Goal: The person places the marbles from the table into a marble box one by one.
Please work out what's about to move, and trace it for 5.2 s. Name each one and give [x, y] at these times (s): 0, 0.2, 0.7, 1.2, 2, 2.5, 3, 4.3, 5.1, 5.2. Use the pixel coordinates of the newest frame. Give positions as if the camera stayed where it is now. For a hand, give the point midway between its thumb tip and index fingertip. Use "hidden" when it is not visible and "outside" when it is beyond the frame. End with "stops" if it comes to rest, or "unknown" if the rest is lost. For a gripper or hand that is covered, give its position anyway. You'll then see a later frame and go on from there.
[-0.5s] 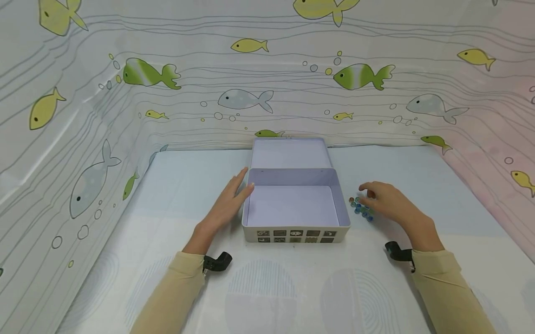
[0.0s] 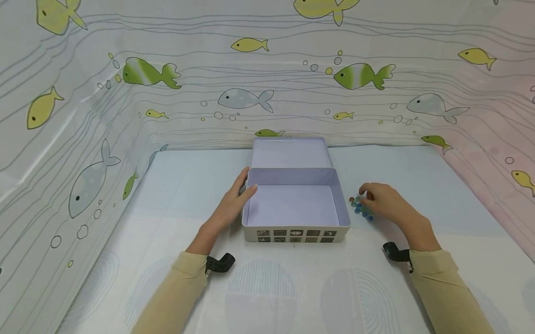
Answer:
clear glass marble: hidden [364, 197] [365, 197] [365, 195] [360, 189] [350, 188] [339, 190] [317, 203] [315, 210] [315, 210]
right hand: [357, 199] [357, 200] [358, 200] [360, 199] [355, 190] [344, 189] [333, 193] [309, 208] [313, 215] [314, 216]

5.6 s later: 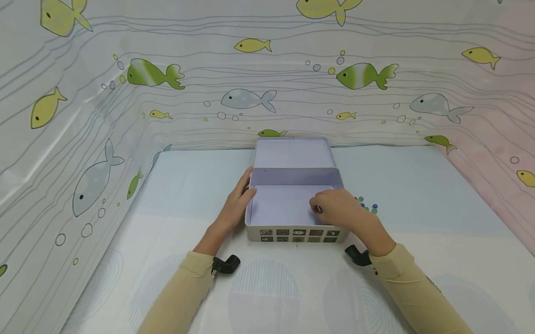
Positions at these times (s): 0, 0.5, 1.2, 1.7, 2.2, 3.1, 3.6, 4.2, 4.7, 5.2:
right hand: [315, 214] [310, 211] [321, 197] [337, 188] [348, 187] [356, 195] [356, 199] [356, 200] [357, 197] [356, 194]

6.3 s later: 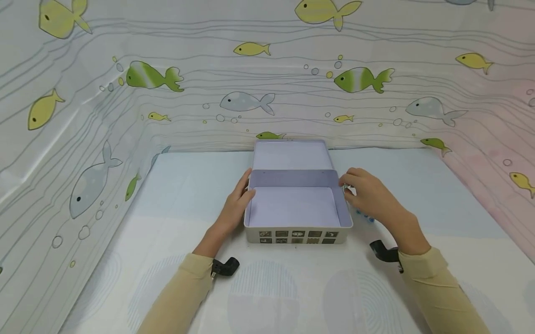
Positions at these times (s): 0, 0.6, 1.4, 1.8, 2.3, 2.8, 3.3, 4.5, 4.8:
green glass marble: [345, 188] [331, 197] [321, 205] [321, 206] [320, 209] [320, 210] hidden hidden hidden
right hand: [339, 191] [324, 201] [313, 209] [314, 210] [316, 213] [315, 212] [314, 207] [343, 189] [348, 192]

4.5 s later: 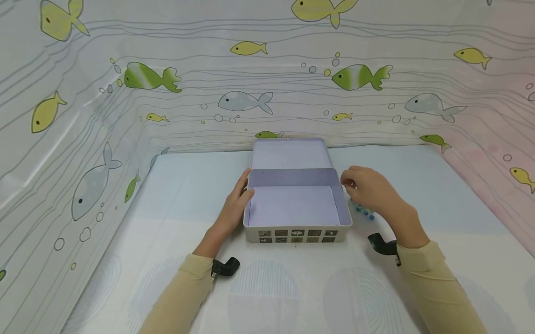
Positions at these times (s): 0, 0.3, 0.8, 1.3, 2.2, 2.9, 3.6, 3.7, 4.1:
reddish-brown marble: hidden [352, 199] [352, 199] [352, 198] [349, 194] [350, 186] [341, 180] [338, 179] [324, 188]
right hand: [342, 187] [347, 190] [348, 197] [348, 199] [344, 197] [344, 187] [336, 182] [331, 182] [318, 190]

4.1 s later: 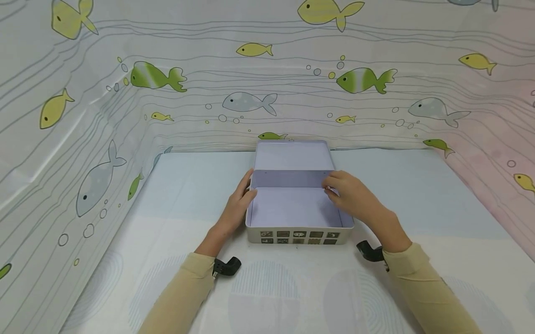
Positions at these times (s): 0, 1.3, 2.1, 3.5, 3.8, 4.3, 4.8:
reddish-brown marble: [327, 189] [314, 206] [315, 211] [319, 224] stops
right hand: [321, 192] [308, 211] [309, 211] [329, 196] [335, 190] [351, 192] [366, 200]

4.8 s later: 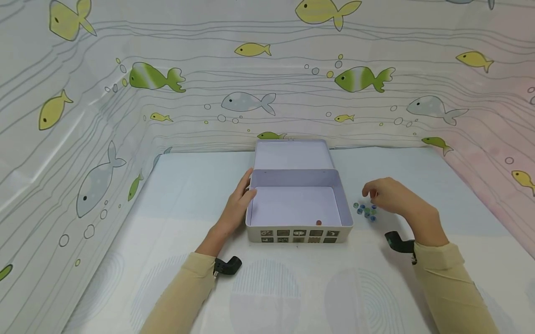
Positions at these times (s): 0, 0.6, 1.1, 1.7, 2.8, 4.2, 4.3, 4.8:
dark blue marble: [374, 207] [374, 207] [373, 204] [370, 201] [362, 190] [339, 187] [337, 187] [323, 194]
right hand: [365, 199] [370, 205] [370, 205] [368, 204] [356, 192] [330, 191] [328, 191] [316, 197]

